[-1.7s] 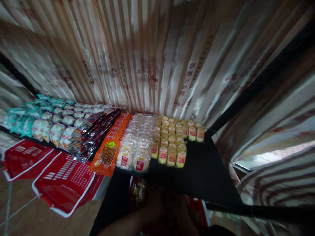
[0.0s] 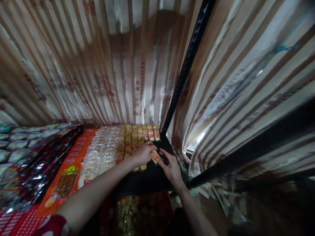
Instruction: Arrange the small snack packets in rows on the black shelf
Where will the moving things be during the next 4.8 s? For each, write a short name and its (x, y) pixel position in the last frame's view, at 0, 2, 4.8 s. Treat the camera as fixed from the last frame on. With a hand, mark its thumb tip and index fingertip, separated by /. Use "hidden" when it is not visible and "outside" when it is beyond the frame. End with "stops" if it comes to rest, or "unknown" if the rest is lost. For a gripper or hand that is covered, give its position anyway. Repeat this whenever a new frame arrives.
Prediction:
small yellow snack packet: (156, 157) (148, 138) (147, 139)
right hand: (157, 158)/(159, 151) (153, 146)/(150, 141) (154, 203)/(153, 198)

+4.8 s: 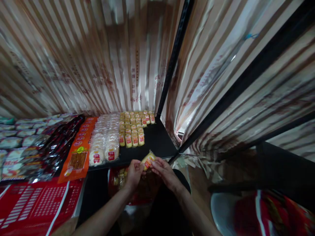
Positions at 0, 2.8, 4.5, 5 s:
small yellow snack packet: (148, 161) (150, 122) stops
right hand: (152, 161)/(151, 160) (151, 127)/(149, 125) unknown

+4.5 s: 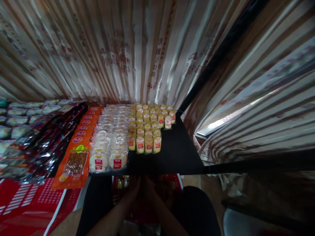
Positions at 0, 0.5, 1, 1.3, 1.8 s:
small yellow snack packet: hidden hidden (145, 190) (151, 198) (163, 192)
left hand: (139, 179)/(140, 174) (142, 184)/(145, 181) (141, 193)/(141, 184) (145, 201)/(148, 188) (159, 198)/(156, 195)

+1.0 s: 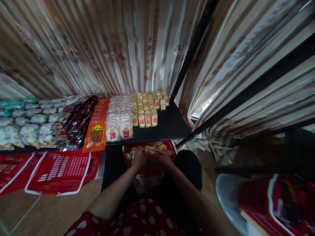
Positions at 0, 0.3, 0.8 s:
small yellow snack packet: (149, 152) (153, 154) (161, 148)
left hand: (146, 155)/(146, 150) (149, 157)/(151, 150) (158, 152)/(156, 151)
right hand: (152, 153)/(151, 151) (158, 154)/(156, 152) (161, 150)/(161, 149)

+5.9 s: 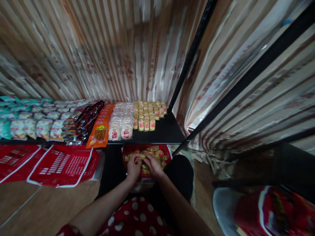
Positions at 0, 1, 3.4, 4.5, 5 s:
small yellow snack packet: (142, 157) (143, 157) (163, 119) (164, 111) (164, 112)
left hand: (139, 161)/(141, 157) (139, 150)/(138, 153) (166, 125)/(161, 120) (162, 120)/(162, 118) (162, 120)/(162, 119)
right hand: (147, 155)/(148, 154) (147, 156)/(146, 162) (163, 117)/(163, 115) (163, 109)/(160, 107) (163, 109)/(161, 107)

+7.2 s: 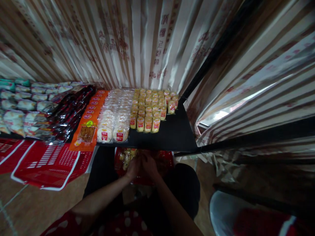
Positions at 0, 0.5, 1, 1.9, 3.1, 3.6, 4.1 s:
small yellow snack packet: hidden hidden hidden (151, 166) (166, 119) stops
left hand: (142, 159)/(146, 159) (136, 150)/(135, 149) (134, 153)/(135, 150) (148, 171)/(149, 167) (170, 129)/(167, 123) unknown

